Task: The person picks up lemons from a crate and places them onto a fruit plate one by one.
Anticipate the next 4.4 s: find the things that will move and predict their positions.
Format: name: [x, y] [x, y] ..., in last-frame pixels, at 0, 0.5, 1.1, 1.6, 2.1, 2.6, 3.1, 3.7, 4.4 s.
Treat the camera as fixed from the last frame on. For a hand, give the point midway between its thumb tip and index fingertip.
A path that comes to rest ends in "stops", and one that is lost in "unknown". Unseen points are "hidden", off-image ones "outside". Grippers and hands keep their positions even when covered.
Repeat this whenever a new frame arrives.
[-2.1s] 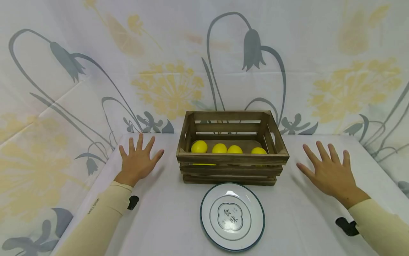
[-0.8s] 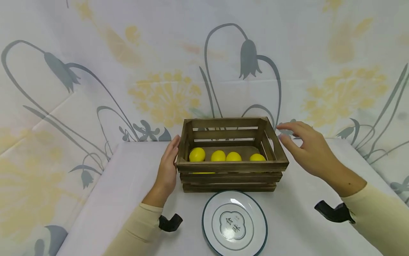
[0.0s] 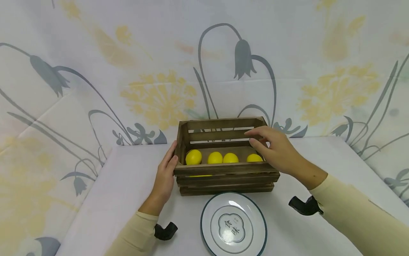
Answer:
right hand: [249, 138] [229, 139] [218, 141] [212, 144] [206, 146] [200, 151] [198, 157] [200, 160] [201, 165]

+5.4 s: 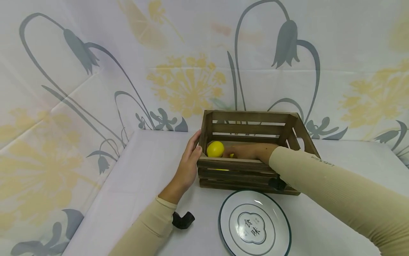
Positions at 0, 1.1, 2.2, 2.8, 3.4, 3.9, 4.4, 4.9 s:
yellow lemon: [221, 169] [221, 167] [224, 155] [228, 137] [238, 136] [241, 140] [244, 165] [249, 195]
right hand: [228, 164] [225, 162] [225, 154] [228, 137] [238, 138] [242, 143] [246, 167] [250, 195]

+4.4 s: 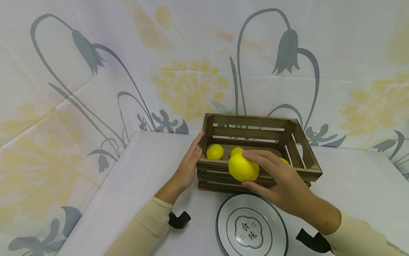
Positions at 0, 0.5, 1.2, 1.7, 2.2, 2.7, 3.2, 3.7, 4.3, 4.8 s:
yellow lemon: [243, 167] [251, 197] [258, 202] [256, 203] [260, 206] [262, 207] [263, 207] [262, 208] [261, 206] [262, 211]
right hand: [245, 169] [249, 198] [251, 203] [250, 205] [250, 207] [251, 206] [250, 207] [250, 207] [249, 206] [253, 203]

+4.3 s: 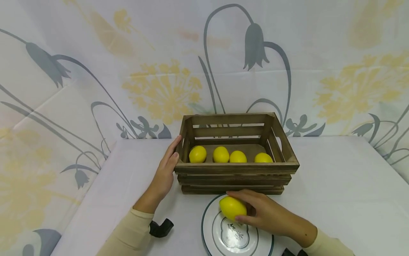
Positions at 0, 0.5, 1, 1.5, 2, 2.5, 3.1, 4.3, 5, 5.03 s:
right hand: [232, 206] [235, 202] [238, 198] [239, 200] [243, 198] [249, 182] [252, 148] [242, 131] [236, 134] [236, 134]

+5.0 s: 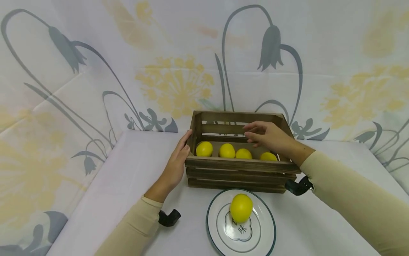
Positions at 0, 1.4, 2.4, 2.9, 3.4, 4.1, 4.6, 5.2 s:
yellow lemon: [243, 155] [243, 155] [246, 161] [246, 165] [245, 159] [246, 152] [248, 148] [250, 143]
right hand: [245, 133] [241, 155] [241, 163] [248, 162] [243, 158] [243, 150] [245, 142] [249, 137]

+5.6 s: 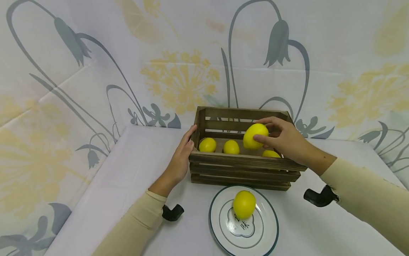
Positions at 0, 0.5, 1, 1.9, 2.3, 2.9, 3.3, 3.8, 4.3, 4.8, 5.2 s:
yellow lemon: [256, 137] [257, 135] [258, 133] [258, 136] [258, 138] [258, 140] [259, 154] [258, 165] [259, 176] [260, 188] [261, 192]
right hand: [256, 131] [259, 129] [261, 127] [261, 129] [261, 130] [261, 135] [262, 150] [262, 160] [262, 170] [263, 182] [264, 185]

